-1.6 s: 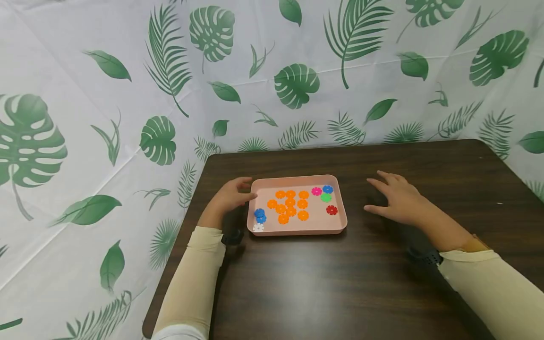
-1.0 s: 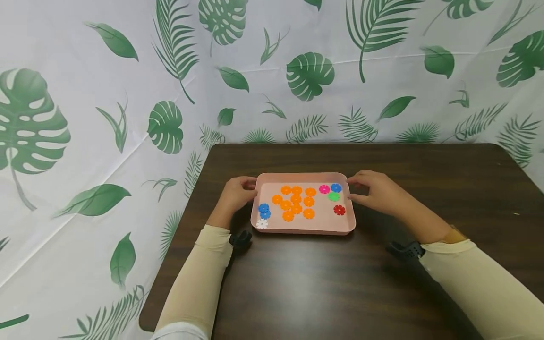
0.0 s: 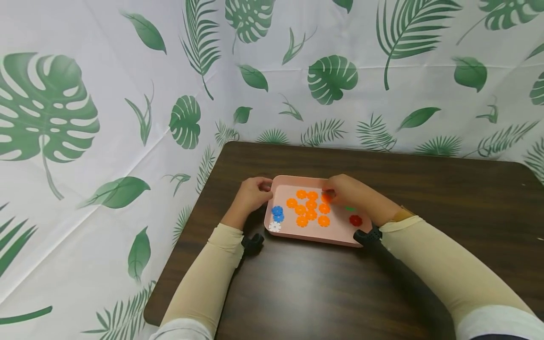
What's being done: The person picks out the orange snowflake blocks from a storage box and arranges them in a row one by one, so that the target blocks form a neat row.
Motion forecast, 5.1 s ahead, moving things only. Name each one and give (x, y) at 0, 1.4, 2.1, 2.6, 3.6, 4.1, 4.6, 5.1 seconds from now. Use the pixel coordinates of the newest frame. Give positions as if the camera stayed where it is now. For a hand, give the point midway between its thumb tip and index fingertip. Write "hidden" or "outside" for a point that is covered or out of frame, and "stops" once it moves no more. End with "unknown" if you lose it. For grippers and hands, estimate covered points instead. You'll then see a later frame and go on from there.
orange snowflake block: (326, 199) (340, 190) (384, 183) (408, 197) (419, 206) stops
right hand: (328, 198) (339, 195) (385, 186) (410, 198) (422, 207) (393, 191) (348, 185) (325, 195)

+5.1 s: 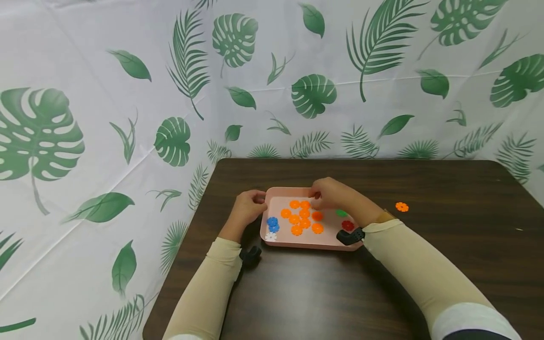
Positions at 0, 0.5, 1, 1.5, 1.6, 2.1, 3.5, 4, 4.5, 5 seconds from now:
orange snowflake block: (318, 215) (318, 215) (316, 215) (314, 212) (315, 210) (324, 203) (414, 196) (421, 208) stops
right hand: (314, 202) (319, 218) (319, 218) (317, 216) (317, 216) (324, 208) (415, 199) (423, 208) stops

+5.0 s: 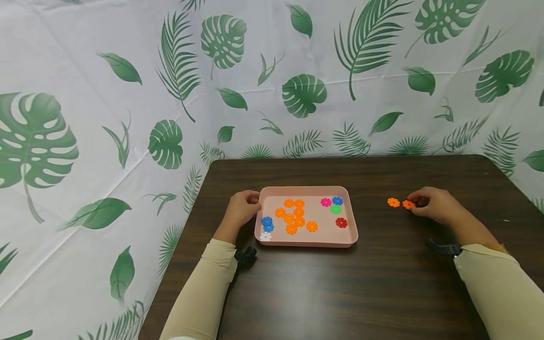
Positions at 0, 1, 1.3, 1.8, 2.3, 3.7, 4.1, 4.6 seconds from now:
right hand: (412, 205) (379, 183) (357, 181) (321, 183) (302, 199) (301, 207) stops

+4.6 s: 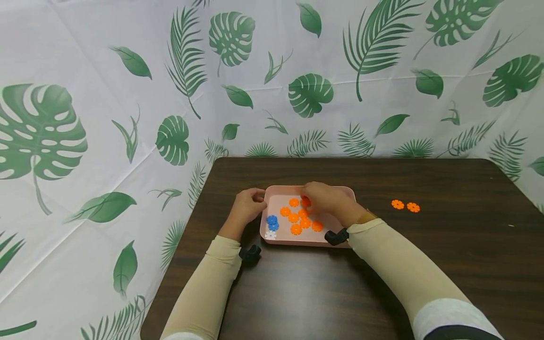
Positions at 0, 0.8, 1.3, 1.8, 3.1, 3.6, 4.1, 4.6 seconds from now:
orange snowflake block: (305, 201) (341, 184) (381, 183) (413, 190) (427, 208) stops
right hand: (309, 207) (340, 189) (383, 185) (415, 191) (431, 208) (432, 209) (428, 201) (411, 191)

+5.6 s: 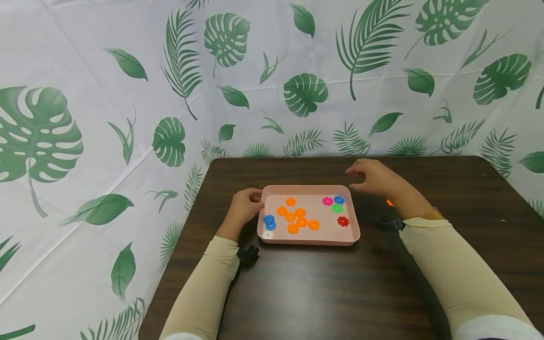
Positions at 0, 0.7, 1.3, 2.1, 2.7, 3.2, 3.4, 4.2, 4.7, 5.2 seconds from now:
orange snowflake block: (300, 212) (300, 212) (300, 212) (299, 211) (299, 209) (305, 203) (311, 198) (343, 186) (379, 181) (408, 186)
right hand: (351, 181) (316, 191) (302, 205) (303, 214) (301, 213) (305, 207) (312, 203) (344, 190) (380, 184) (411, 188)

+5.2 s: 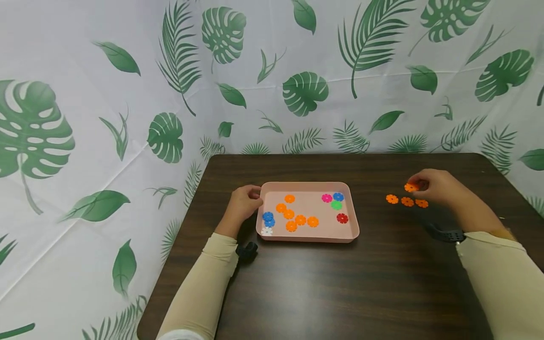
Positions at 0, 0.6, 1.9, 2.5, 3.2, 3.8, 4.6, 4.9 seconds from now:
orange snowflake block: (411, 187) (434, 200) stops
right hand: (413, 189) (437, 200) (437, 202) (428, 188) (376, 170) (328, 179) (299, 215) (299, 221)

